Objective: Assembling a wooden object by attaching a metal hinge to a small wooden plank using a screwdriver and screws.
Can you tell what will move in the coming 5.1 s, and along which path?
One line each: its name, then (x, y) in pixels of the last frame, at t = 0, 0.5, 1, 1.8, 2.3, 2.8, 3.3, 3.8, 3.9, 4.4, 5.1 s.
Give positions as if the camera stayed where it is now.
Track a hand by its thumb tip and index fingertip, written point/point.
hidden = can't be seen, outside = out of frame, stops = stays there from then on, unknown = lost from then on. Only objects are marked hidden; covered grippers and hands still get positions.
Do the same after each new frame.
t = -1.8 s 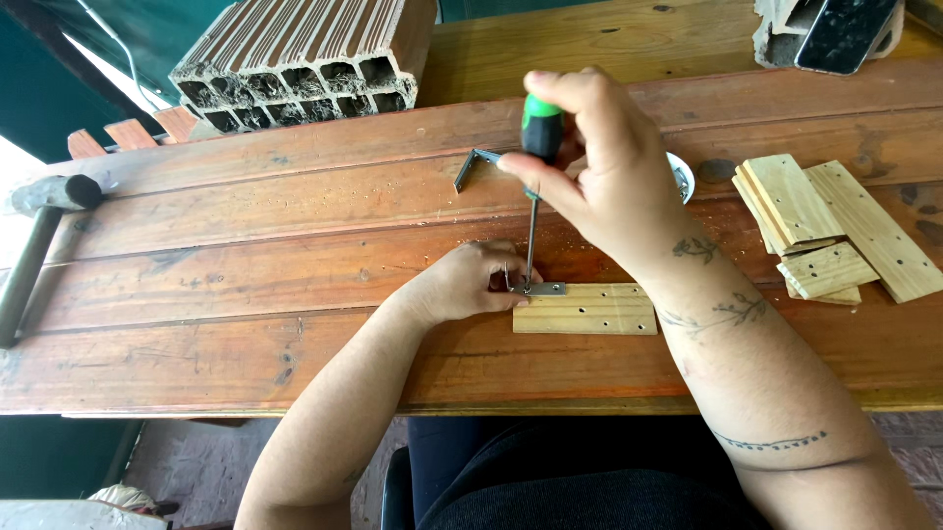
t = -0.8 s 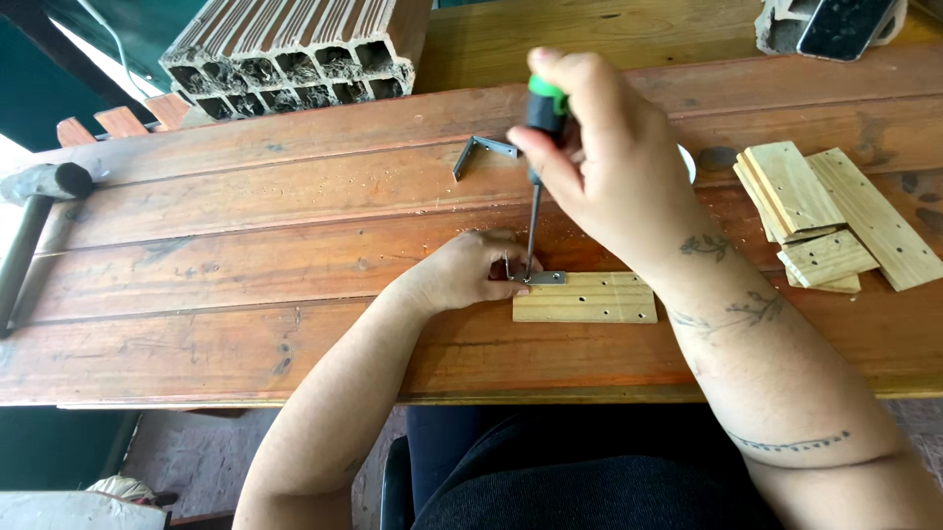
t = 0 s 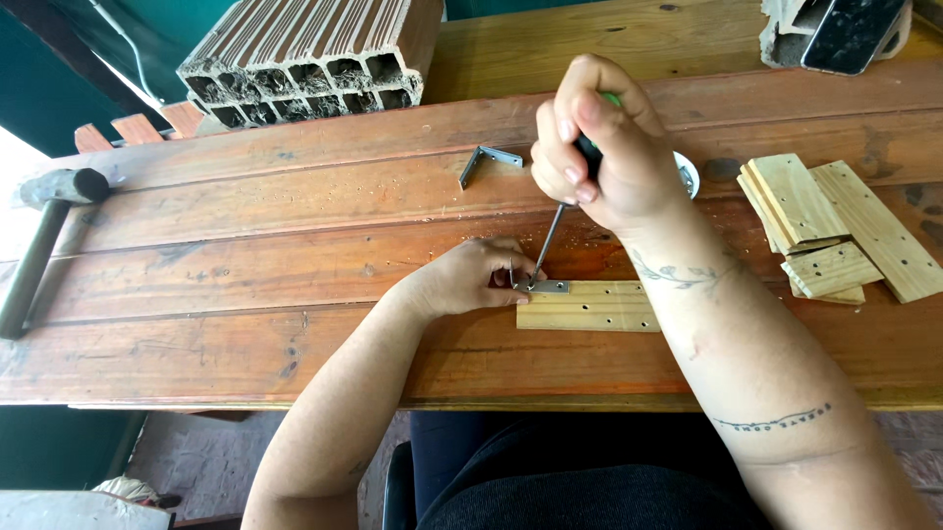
green and black screwdriver: (572, 188) (549, 202) (532, 200) (533, 197) (519, 196) (597, 158) (583, 217) (575, 234) stops
left hand: (528, 301)/(539, 283) (528, 303)/(539, 284) (514, 332)/(540, 278) (513, 331)/(542, 282) (513, 334)/(539, 283) (518, 332)/(537, 285) (524, 312)/(535, 283) stops
right hand: (573, 104)/(572, 135) (502, 124)/(520, 153) (530, 128)/(507, 134) (510, 198)/(528, 127) (490, 199)/(520, 141) (592, 109)/(625, 66) (614, 232)/(615, 208) (604, 255)/(588, 221) (618, 233)/(606, 208) (663, 186)/(661, 179) (648, 194)/(647, 191)

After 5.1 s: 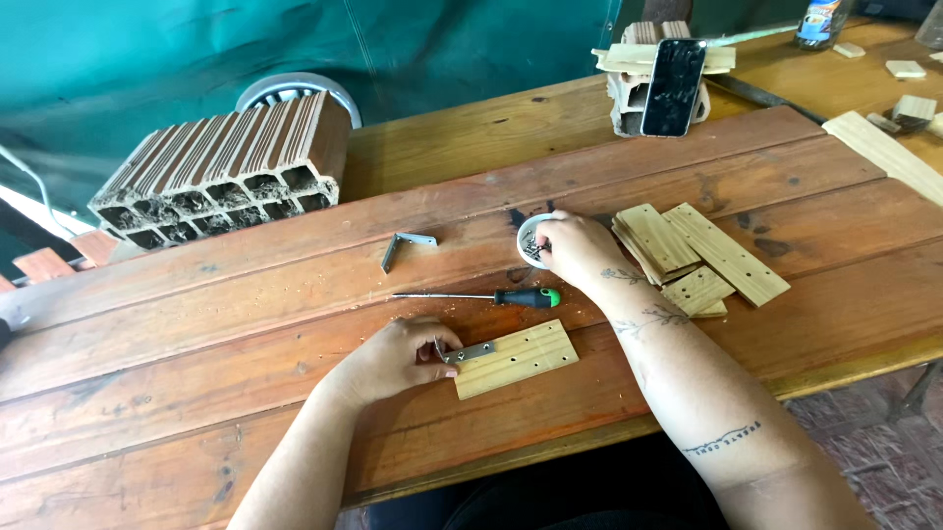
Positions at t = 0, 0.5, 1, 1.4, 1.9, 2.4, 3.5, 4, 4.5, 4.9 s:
green and black screwdriver: (492, 297) (492, 297) (492, 297) (492, 297) (492, 297) (492, 297) (492, 297) (492, 297) (481, 291) (471, 246)
small metal screw: (539, 247) (494, 274) (482, 340) stops
right hand: (546, 252)/(544, 249) (501, 274)/(505, 269) (488, 327)/(484, 333) (492, 332)/(489, 338) (490, 340)/(487, 343) (490, 340)/(497, 342) (487, 345)/(496, 345) (492, 326)/(495, 314) (522, 302)/(522, 284) (477, 214)/(490, 195)

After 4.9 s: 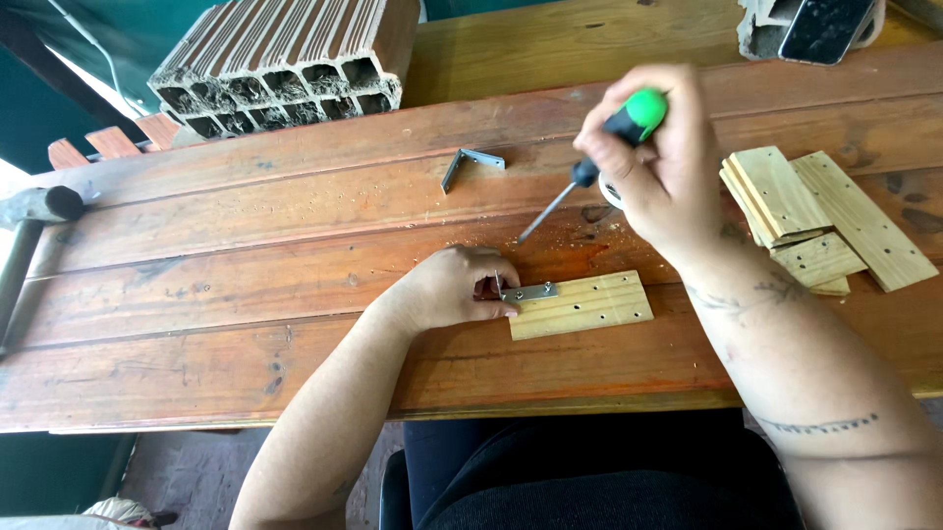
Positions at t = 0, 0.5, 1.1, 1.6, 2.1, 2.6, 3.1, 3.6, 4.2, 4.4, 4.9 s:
green and black screwdriver: (586, 171) (607, 190) (554, 194) (514, 194) (549, 186) (549, 190) (563, 194) (564, 192) (562, 197) (583, 199) (574, 189)
left hand: (516, 315)/(512, 293) (515, 318)/(511, 294) (517, 318)/(512, 294) (516, 317)/(514, 294) (515, 317)/(513, 294) (515, 317)/(511, 294) (516, 318)/(512, 295) (518, 351)/(526, 290) (516, 337)/(526, 284) stops
right hand: (587, 131)/(607, 108) (600, 146)/(633, 97) (537, 152)/(560, 101) (516, 172)/(482, 120) (519, 160)/(530, 112) (527, 158)/(506, 123) (512, 158)/(530, 130) (490, 157)/(518, 123) (525, 169)/(507, 130) (551, 179)/(512, 148) (526, 142)/(515, 135)

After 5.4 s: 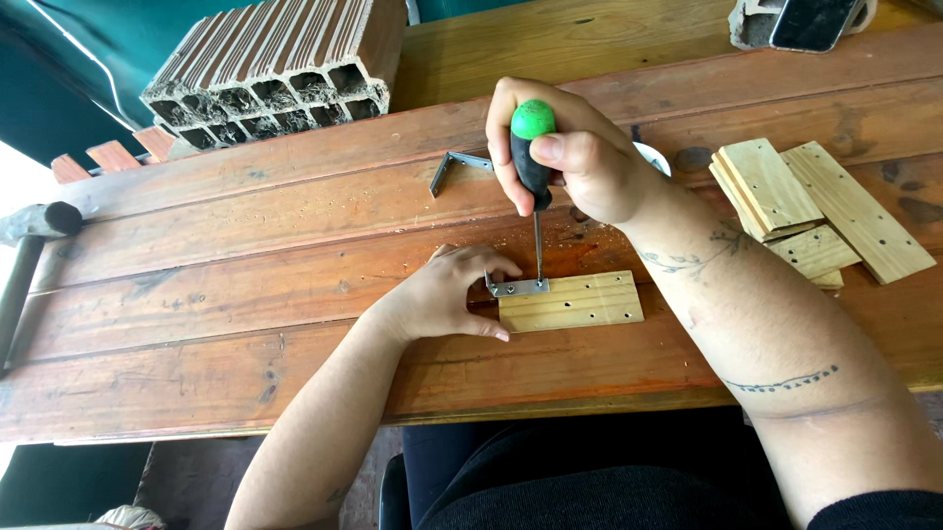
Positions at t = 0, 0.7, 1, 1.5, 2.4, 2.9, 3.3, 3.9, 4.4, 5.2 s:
left hand: (509, 341)/(518, 282) (519, 316)/(519, 286) (524, 311)/(531, 281) (526, 313)/(538, 282) stops
right hand: (529, 150)/(504, 163) (509, 146)/(499, 157) (480, 153)/(460, 97) (496, 157)/(504, 131) (482, 159)/(503, 87) (470, 156)/(479, 119) (519, 118)/(494, 120) (501, 161)/(510, 138) (535, 140)/(504, 161) (526, 144)/(513, 151)

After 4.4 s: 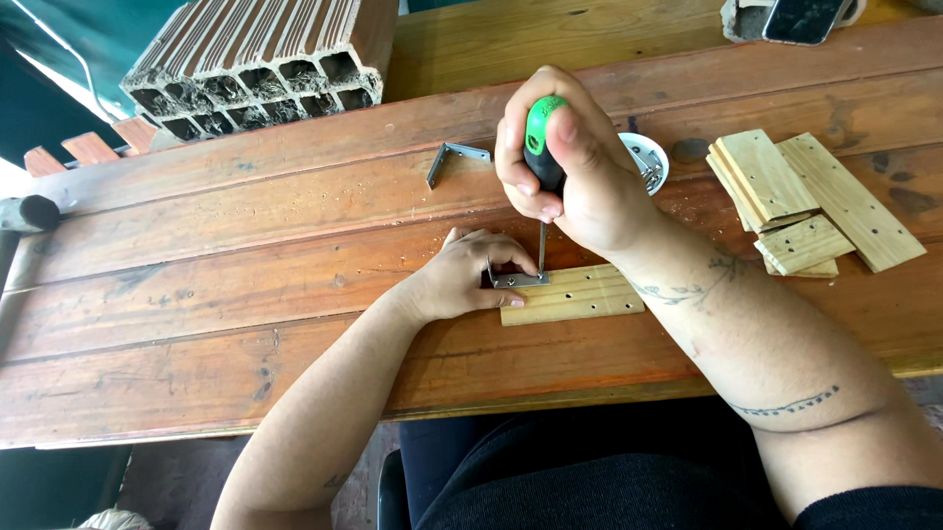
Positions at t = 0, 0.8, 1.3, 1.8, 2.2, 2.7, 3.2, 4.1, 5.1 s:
green and black screwdriver: (547, 184) (549, 178) (537, 194) (546, 172) (560, 167) (547, 165) (527, 176) (553, 171) (536, 182)
left hand: (527, 304)/(535, 277) (523, 303)/(538, 272) (523, 303)/(536, 273) (522, 302)/(536, 271) (517, 294)/(527, 273) (511, 290)/(523, 276) (510, 289)/(521, 276) (503, 290)/(511, 280) (504, 324)/(521, 275)
right hand: (554, 120)/(515, 146) (542, 125)/(526, 134) (501, 155)/(504, 157) (520, 101)/(521, 108) (550, 115)/(539, 118) (501, 128)/(523, 63) (489, 148)/(518, 102) (530, 145)/(567, 57) (498, 170)/(538, 87)

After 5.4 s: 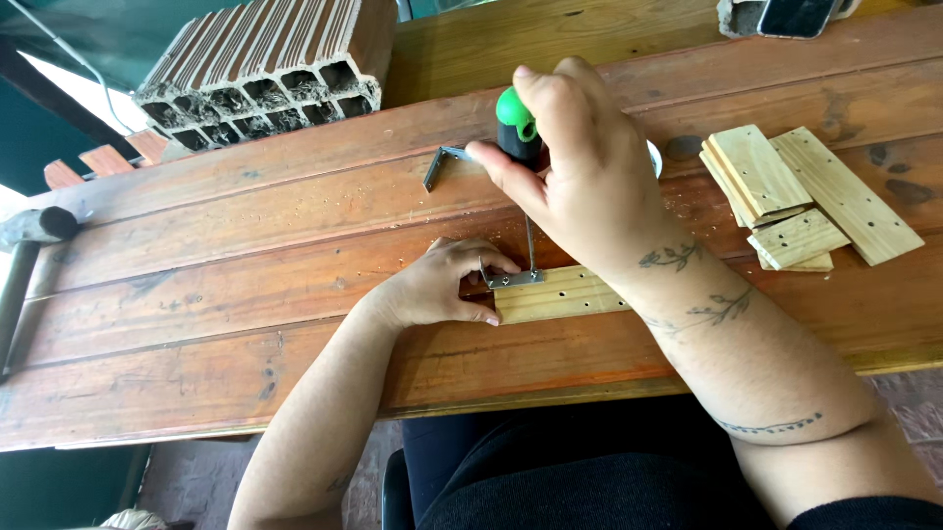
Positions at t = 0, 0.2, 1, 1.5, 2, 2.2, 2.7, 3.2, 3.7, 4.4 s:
green and black screwdriver: (525, 180) (527, 173) (562, 134) (536, 207) (538, 217) (538, 216) (530, 217) stops
left hand: (502, 325)/(517, 276) (499, 324)/(516, 275) (493, 277)/(496, 264) (494, 284)/(490, 265) (492, 289)/(487, 269) (491, 291)/(487, 271) (489, 295)/(484, 278) (488, 304)/(485, 280) (495, 302)/(500, 258) (476, 264)/(495, 252)
right hand: (473, 151)/(518, 88) (483, 136)/(535, 72) (602, 88)/(623, 84) (571, 218)/(557, 188) (574, 233)/(561, 207) (568, 233)/(559, 206) (543, 217)/(539, 182) (517, 240)/(520, 216) (655, 264)/(656, 234) (757, 276)/(846, 219)

